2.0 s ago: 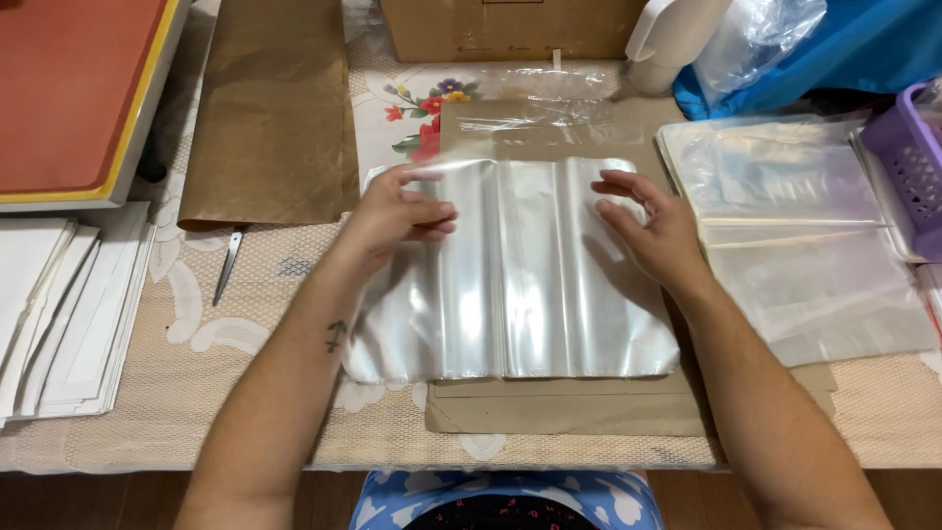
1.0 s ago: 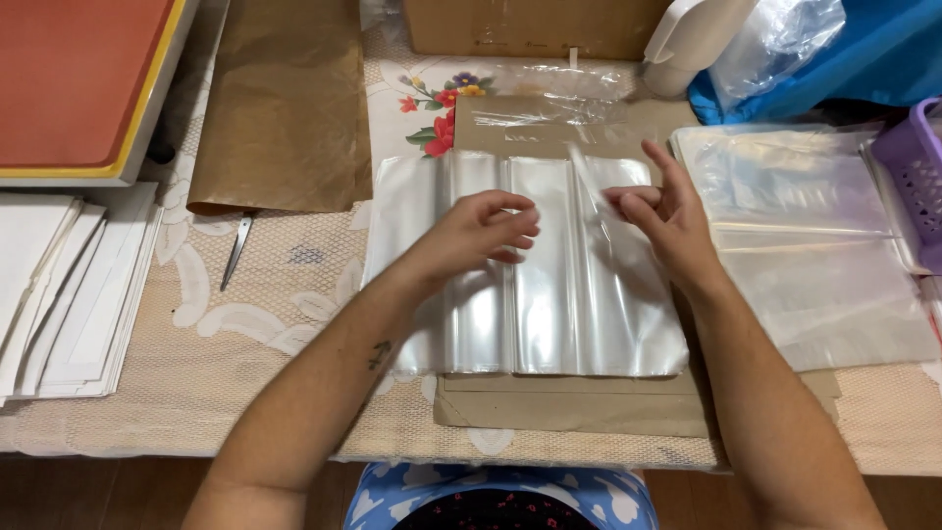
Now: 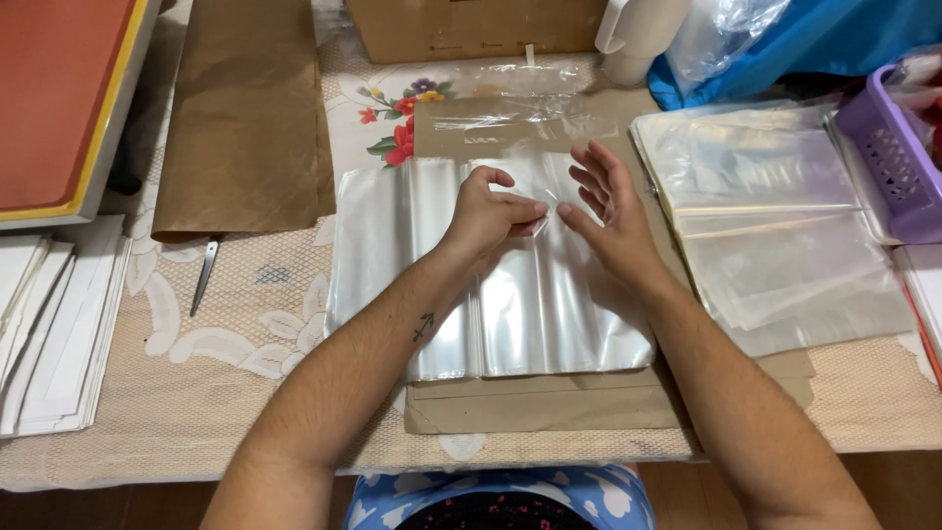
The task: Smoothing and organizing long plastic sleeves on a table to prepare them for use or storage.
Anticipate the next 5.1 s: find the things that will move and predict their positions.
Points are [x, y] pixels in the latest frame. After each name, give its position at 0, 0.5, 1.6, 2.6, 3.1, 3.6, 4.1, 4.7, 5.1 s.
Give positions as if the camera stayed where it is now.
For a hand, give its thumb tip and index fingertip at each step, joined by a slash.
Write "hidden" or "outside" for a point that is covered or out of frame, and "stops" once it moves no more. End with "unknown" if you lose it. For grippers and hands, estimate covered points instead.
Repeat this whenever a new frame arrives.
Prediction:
left hand: [543, 205]/[514, 185] [544, 196]/[513, 182] [496, 188]/[493, 193] [456, 219]/[450, 207] [397, 202]/[379, 183] [431, 217]/[419, 186] [385, 204]/[371, 175] [550, 191]/[537, 169] [527, 185]/[502, 174]
right hand: [560, 213]/[593, 145] [573, 228]/[603, 153] [622, 177]/[552, 192] [555, 219]/[600, 149] [590, 185]/[557, 179] [536, 235]/[526, 208] [570, 204]/[580, 154] [583, 146]/[594, 143] [505, 139]/[512, 160]

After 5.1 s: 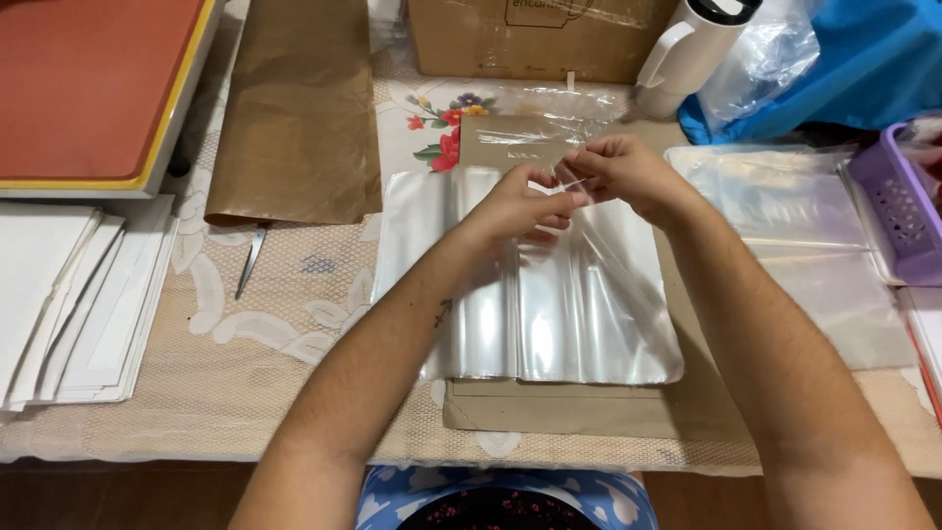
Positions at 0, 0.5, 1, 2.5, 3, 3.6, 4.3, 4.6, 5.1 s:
left hand: [586, 197]/[553, 186] [480, 215]/[465, 182] [421, 211]/[405, 185] [382, 207]/[362, 178] [419, 204]/[414, 180] [362, 173]/[409, 195] [409, 224]/[387, 192] [404, 219]/[384, 192] [393, 210]/[362, 175]
right hand: [561, 154]/[564, 174] [540, 148]/[534, 162] [500, 406]/[482, 311] [617, 204]/[618, 173] [612, 162]/[625, 166] [418, 128]/[438, 151] [614, 217]/[620, 177] [626, 188]/[627, 176] [614, 154]/[616, 173]

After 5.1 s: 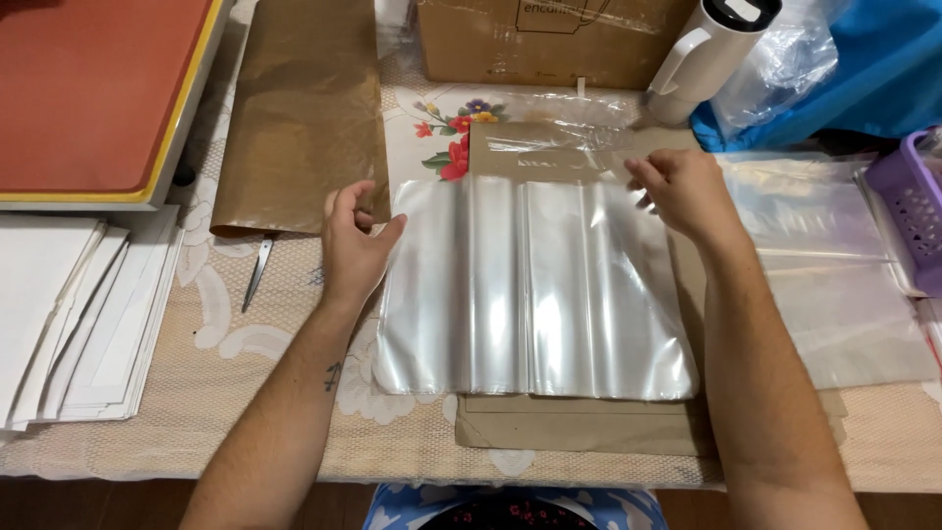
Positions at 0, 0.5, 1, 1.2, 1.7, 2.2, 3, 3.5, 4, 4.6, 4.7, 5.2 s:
left hand: [401, 222]/[369, 186] [376, 182]/[409, 203] [421, 234]/[393, 201] [416, 234]/[389, 197] [395, 212]/[366, 179] [417, 207]/[432, 216] [448, 255]/[456, 232] [406, 254]/[404, 231] [411, 236]/[385, 209] [406, 229]/[388, 194] [438, 237]/[422, 205] [506, 172]/[520, 154]
right hand: [628, 163]/[630, 182] [443, 154]/[438, 141] [625, 209]/[636, 179] [636, 207]/[640, 181] [644, 170]/[644, 162] [492, 137]/[498, 128] [472, 388]/[456, 314] [580, 244]/[609, 186] [635, 197]/[632, 179] [609, 141]/[619, 157] [610, 134]/[638, 155] [584, 219]/[635, 143]

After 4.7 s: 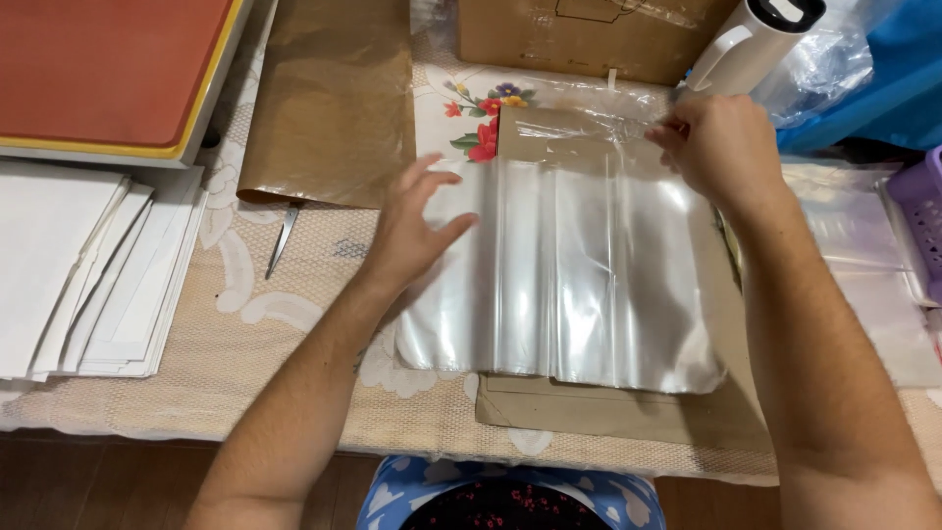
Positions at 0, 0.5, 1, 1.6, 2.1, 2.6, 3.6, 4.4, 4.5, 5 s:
left hand: [472, 219]/[459, 185] [537, 160]/[552, 144] [565, 168]/[571, 154] [459, 145]/[444, 112] [649, 177]/[624, 186] [547, 166]/[537, 148] [519, 145]/[492, 132] [500, 183]/[502, 174] [519, 178]/[509, 173] [570, 191]/[556, 151]
right hand: [650, 129]/[676, 152] [616, 212]/[673, 140] [610, 230]/[661, 163] [662, 193]/[679, 181] [717, 166]/[653, 200] [666, 197]/[668, 188] [663, 201]/[675, 173] [610, 193]/[595, 168] [647, 168]/[641, 154] [606, 231]/[608, 196]

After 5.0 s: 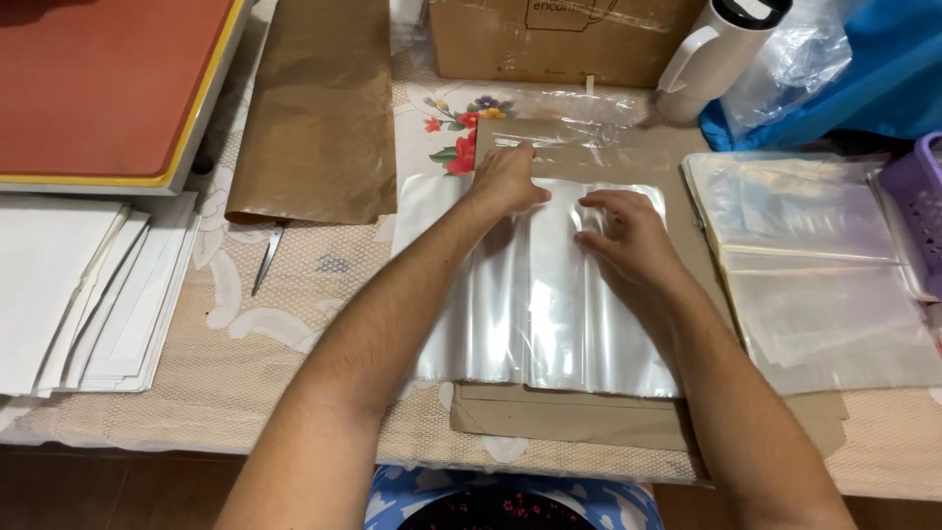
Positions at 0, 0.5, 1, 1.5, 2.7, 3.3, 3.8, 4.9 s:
left hand: [547, 198]/[534, 159] [538, 182]/[539, 174] [421, 175]/[418, 152] [577, 405]/[617, 311] [560, 256]/[549, 229] [560, 261]/[558, 244] [536, 240]/[548, 249] [441, 169]/[426, 162]
right hand: [581, 236]/[581, 201] [583, 227]/[586, 202] [612, 200]/[636, 187] [608, 224]/[641, 198] [666, 244]/[577, 235] [569, 304]/[562, 232] [570, 289]/[557, 241] [654, 211]/[642, 221]

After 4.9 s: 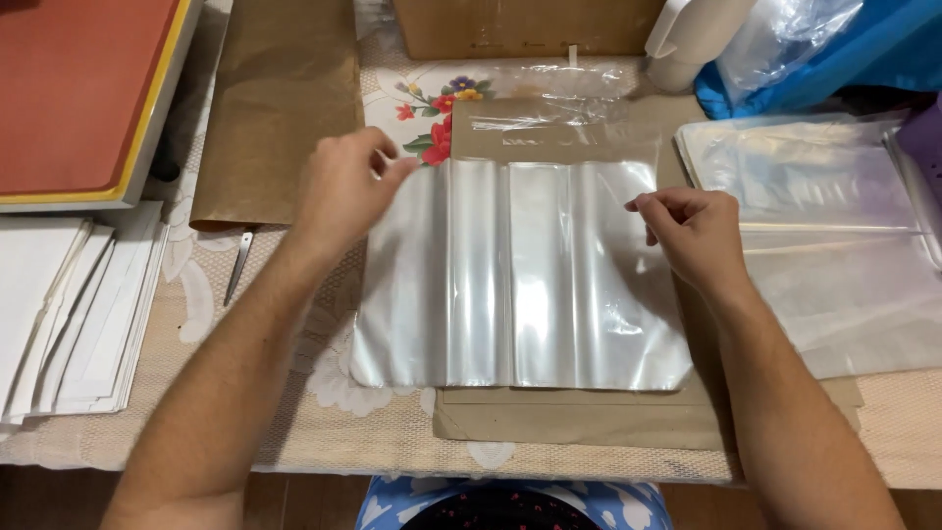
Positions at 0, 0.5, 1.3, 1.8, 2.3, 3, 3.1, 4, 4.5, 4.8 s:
left hand: [410, 163]/[395, 156] [582, 205]/[542, 200] [490, 199]/[482, 169] [421, 178]/[414, 138] [601, 336]/[610, 243] [552, 207]/[540, 185] [544, 217]/[543, 195] [531, 213]/[529, 201] [349, 174]/[334, 137] [529, 164]/[532, 207]
right hand: [644, 196]/[632, 207] [562, 279]/[553, 239] [564, 277]/[546, 227] [613, 210]/[632, 169] [606, 228]/[648, 166] [615, 253]/[565, 206] [580, 277]/[555, 214] [607, 222]/[605, 177] [627, 191]/[614, 173] [621, 205]/[590, 185]

